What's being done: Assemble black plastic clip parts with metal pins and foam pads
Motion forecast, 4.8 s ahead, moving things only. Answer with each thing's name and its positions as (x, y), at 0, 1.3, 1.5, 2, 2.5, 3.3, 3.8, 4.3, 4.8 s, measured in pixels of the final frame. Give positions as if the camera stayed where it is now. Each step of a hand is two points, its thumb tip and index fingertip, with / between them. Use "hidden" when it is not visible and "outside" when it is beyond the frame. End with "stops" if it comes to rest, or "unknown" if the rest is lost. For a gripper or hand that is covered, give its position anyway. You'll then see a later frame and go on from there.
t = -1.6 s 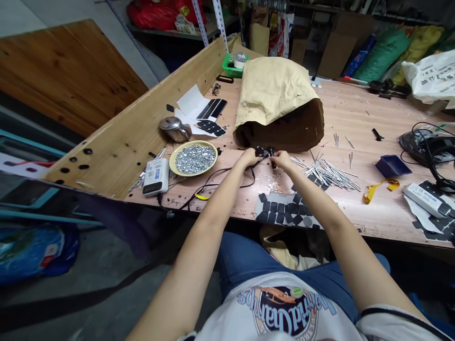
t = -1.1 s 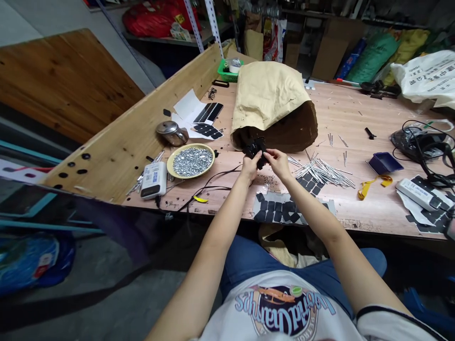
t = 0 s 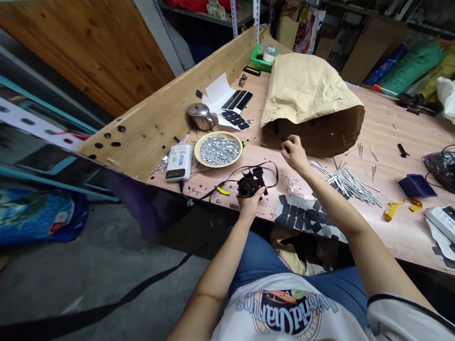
bunch of black plastic clips: (250, 183) (312, 209) (309, 205) (303, 203) (304, 208) (303, 194) (319, 191) (319, 197) (316, 193)
thin metal pin: (374, 173) (374, 173) (374, 173) (374, 173) (374, 173) (374, 173) (377, 177) (344, 190) hidden
left hand: (263, 186)/(258, 183) (317, 220)/(312, 202) (314, 216)/(309, 203) (314, 212)/(308, 200) (310, 212)/(309, 202) (318, 203)/(310, 198) (326, 198)/(323, 190) (321, 199)/(321, 191) unknown
right hand: (282, 148)/(279, 147) (322, 208)/(315, 196) (323, 211)/(313, 189) (311, 216)/(311, 188) (300, 215)/(296, 199) (380, 177)/(381, 177) (371, 174)/(373, 172) (346, 195)/(342, 194) (372, 162)/(374, 160)

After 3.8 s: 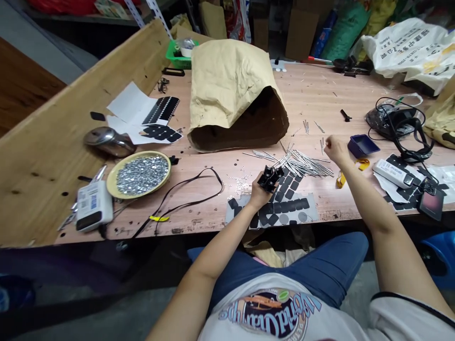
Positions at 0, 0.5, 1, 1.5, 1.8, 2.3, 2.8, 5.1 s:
bunch of black plastic clips: (270, 178) (272, 184) (269, 181) (265, 179) (271, 176) (274, 176) (270, 175) (277, 204)
thin metal pin: (326, 145) (281, 172) hidden hidden hidden hidden hidden hidden
thin metal pin: (320, 127) (320, 127) (320, 127) (318, 134) (291, 142) (268, 163) (270, 162) hidden
right hand: (320, 144)/(321, 141) (284, 176)/(282, 176) (323, 131)/(325, 129) (322, 139)/(321, 138) (301, 141)/(298, 142) (276, 160)/(276, 168) (278, 163)/(283, 170) (273, 240)/(261, 242)

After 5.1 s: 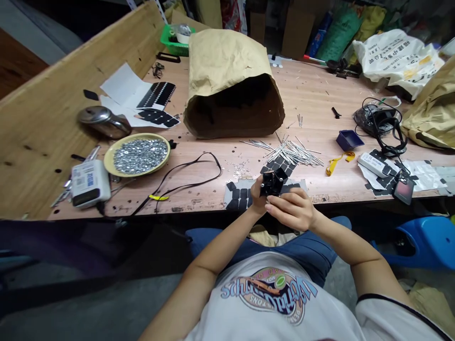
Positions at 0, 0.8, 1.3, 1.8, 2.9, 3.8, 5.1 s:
bunch of black plastic clips: (274, 182) (271, 181) (274, 141) (264, 138) (276, 163) (262, 145) (287, 134)
right hand: (270, 213)/(260, 214) (277, 207)/(269, 202) (299, 130)/(293, 123) (303, 158)/(303, 154) (310, 157)/(312, 150) (315, 161)/(313, 158) (293, 140)/(294, 123)

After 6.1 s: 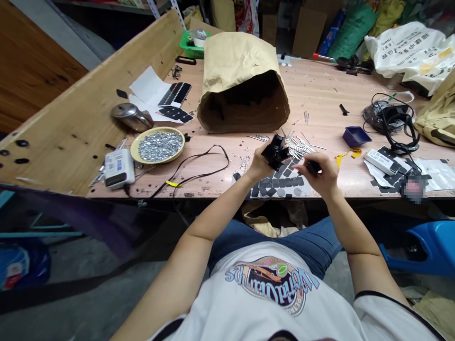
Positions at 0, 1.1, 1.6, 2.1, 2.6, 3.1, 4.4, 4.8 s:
bunch of black plastic clips: hidden (258, 136) (276, 154) (276, 159) (278, 159) (289, 144) (299, 156) (299, 156)
thin metal pin: hidden (321, 164) (301, 160) (279, 171) (278, 169) hidden hidden hidden
right hand: (296, 164)/(301, 154) (326, 168)/(326, 164) (322, 164)/(319, 165) (287, 178)/(282, 188) (282, 175)/(279, 181) (297, 147)/(299, 143) (279, 166)/(283, 168) (277, 171)/(281, 173)

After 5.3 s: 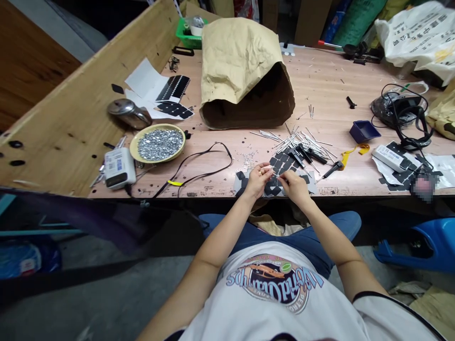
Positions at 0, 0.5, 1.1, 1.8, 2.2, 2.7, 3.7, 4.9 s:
black plastic clip with pin: (281, 178) (281, 182) (309, 184) (307, 184) (305, 182) (326, 192) (312, 190) (286, 192)
left hand: (274, 170)/(268, 165) (277, 177)/(269, 166) (274, 181)/(268, 169) (254, 153)/(256, 152) (252, 152)/(254, 150) (326, 160)/(327, 163) (298, 172)/(295, 175) (280, 183)/(273, 177)
right hand: (278, 177)/(279, 182) (279, 182)/(279, 185) (304, 189)/(297, 186) (305, 185)/(300, 183) (302, 183)/(297, 181) (323, 191)/(318, 186) (309, 188)/(303, 184) (281, 189)/(282, 194)

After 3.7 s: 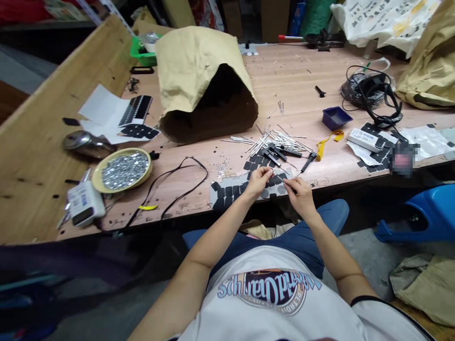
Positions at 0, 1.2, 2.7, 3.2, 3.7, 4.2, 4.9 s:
black plastic clip with pin: (289, 186) (263, 192) (283, 185) (293, 181) (265, 217) hidden hidden
black plastic clip with pin: (309, 160) (309, 160) (309, 160) (309, 160) (309, 160) (303, 165) (269, 170)
left hand: (273, 170)/(271, 173) (254, 185)/(247, 180) (235, 178)/(235, 176) (237, 180)/(239, 178) (231, 160)/(233, 159) (230, 162)/(227, 161) (250, 167)/(250, 170)
right hand: (285, 184)/(279, 181) (257, 190)/(259, 195) (280, 190)/(274, 185) (285, 186)/(280, 183) (263, 224)/(259, 218) (304, 166)/(299, 167) (269, 173)/(265, 174)

